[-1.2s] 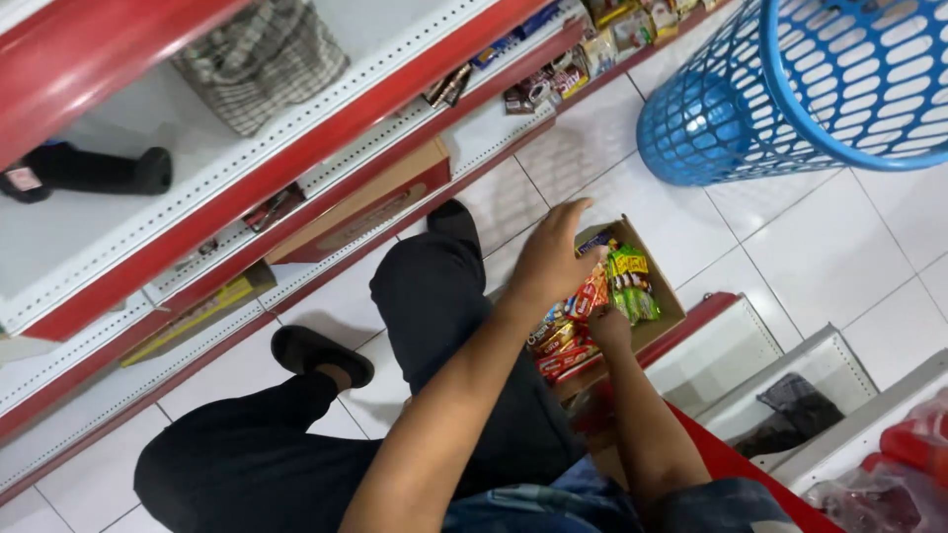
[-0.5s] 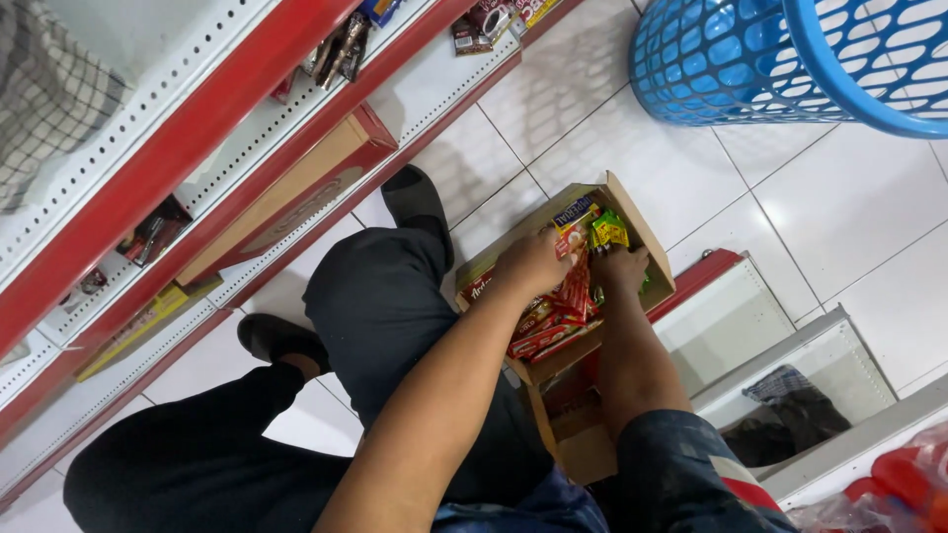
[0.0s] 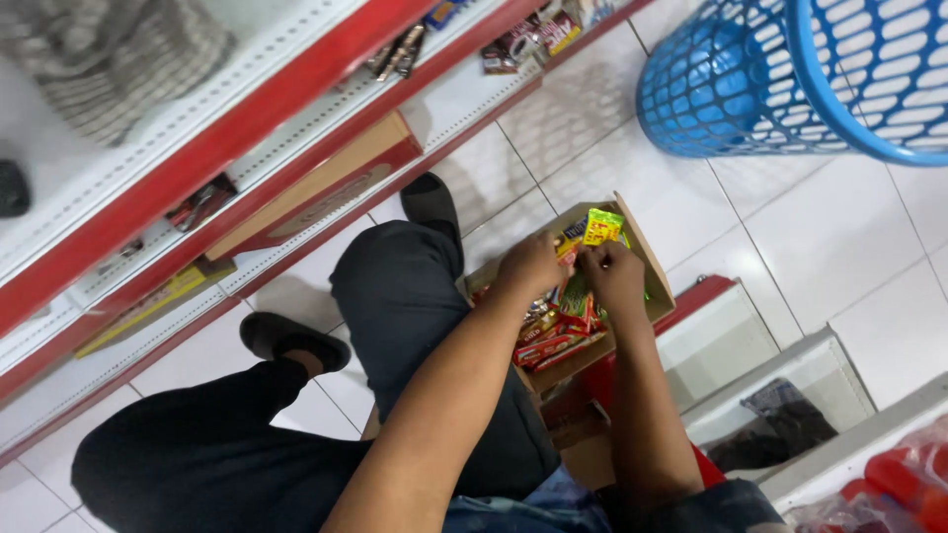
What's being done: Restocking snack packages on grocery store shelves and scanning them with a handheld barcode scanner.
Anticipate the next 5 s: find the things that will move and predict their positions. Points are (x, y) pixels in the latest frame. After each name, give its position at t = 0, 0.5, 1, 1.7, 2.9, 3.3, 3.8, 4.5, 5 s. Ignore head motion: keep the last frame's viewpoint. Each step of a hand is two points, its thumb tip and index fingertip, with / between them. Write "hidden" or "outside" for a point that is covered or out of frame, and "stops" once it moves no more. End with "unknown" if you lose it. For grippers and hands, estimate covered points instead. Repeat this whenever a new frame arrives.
green and yellow snack bar: (600, 237) outside outside outside outside outside outside outside outside
grey checkered cloth: (118, 59) (118, 59) (220, 70) (208, 353) (279, 425) (99, 66) (133, 61) stops
black handheld barcode scanner: (9, 188) (9, 188) (9, 188) (9, 188) (9, 188) (9, 188) outside (316, 312) (92, 97)
left hand: (572, 272)/(556, 235) (297, 316)/(292, 267) (219, 361)/(252, 332) (260, 350)/(284, 326) (172, 368)/(184, 327) (200, 354)/(216, 330) (215, 358)/(221, 333) (238, 355)/(232, 340) (204, 358)/(211, 348)
right hand: (589, 247)/(598, 261) (290, 123)/(250, 84) (248, 79)/(289, 78) (257, 367)/(192, 355) (300, 418)/(265, 417) (88, 160)/(78, 84) (23, 194)/outside (283, 389)/(257, 355) (25, 222)/(6, 208)

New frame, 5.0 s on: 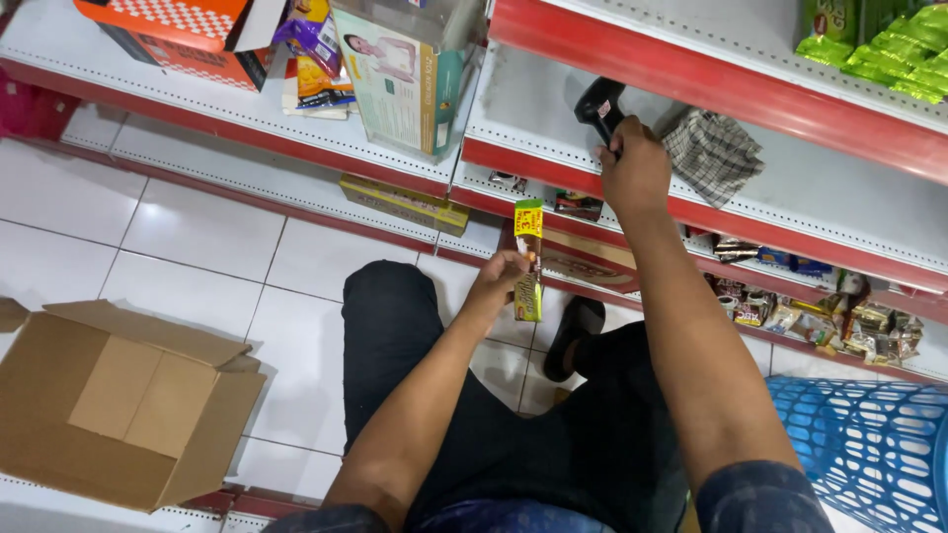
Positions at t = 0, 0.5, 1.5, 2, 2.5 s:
green and yellow snack bar: (527, 261) (537, 255) hidden hidden (816, 1)
left hand: (528, 268)/(524, 266) (537, 276)/(534, 263) outside outside (809, 49)/outside
right hand: (599, 148)/(619, 143) (629, 165)/(643, 141) (801, 209)/(919, 136) stops

